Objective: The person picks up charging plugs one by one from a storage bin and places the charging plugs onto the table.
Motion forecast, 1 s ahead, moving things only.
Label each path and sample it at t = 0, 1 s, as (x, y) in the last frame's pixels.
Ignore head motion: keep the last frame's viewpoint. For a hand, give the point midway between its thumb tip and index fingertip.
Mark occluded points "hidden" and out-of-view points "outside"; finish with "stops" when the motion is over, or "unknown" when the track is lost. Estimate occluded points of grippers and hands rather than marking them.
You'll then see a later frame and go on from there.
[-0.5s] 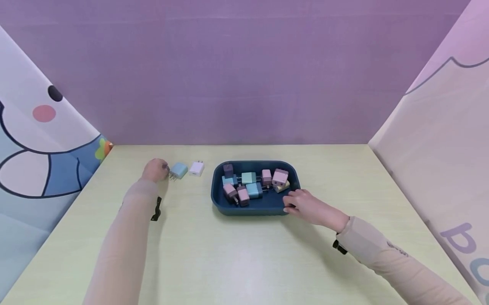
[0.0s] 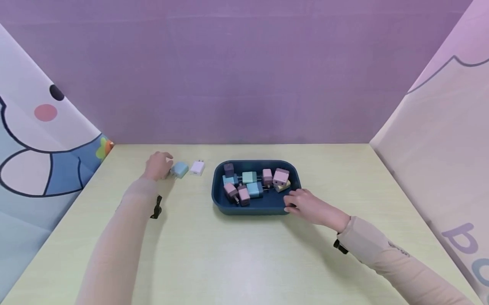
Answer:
left hand: (169, 159) (196, 152)

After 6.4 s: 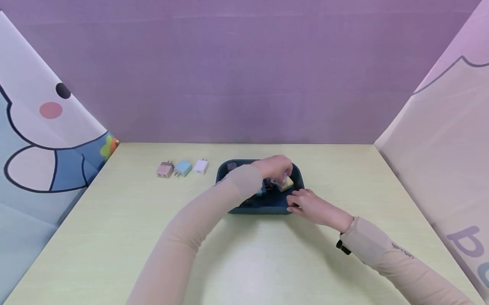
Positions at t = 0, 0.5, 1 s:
pink and mauve charging plug: (282, 178) (277, 178) (269, 177)
left hand: (286, 178) (281, 178) (272, 178)

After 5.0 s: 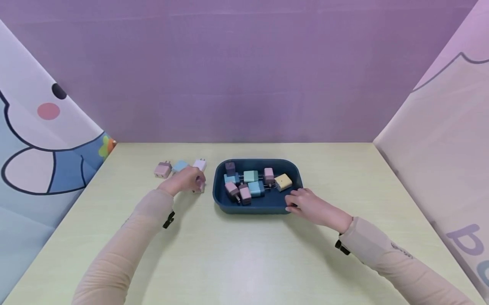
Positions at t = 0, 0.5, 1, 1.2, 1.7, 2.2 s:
left hand: (201, 186) (202, 186) (202, 182) (203, 180) (209, 178) (221, 176)

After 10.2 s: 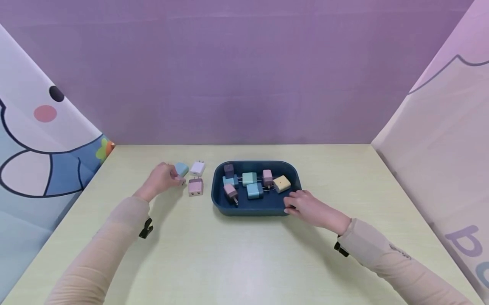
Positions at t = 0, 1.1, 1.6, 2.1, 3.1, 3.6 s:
left hand: (177, 180) (177, 185) (176, 188) (177, 181) (201, 167) unknown

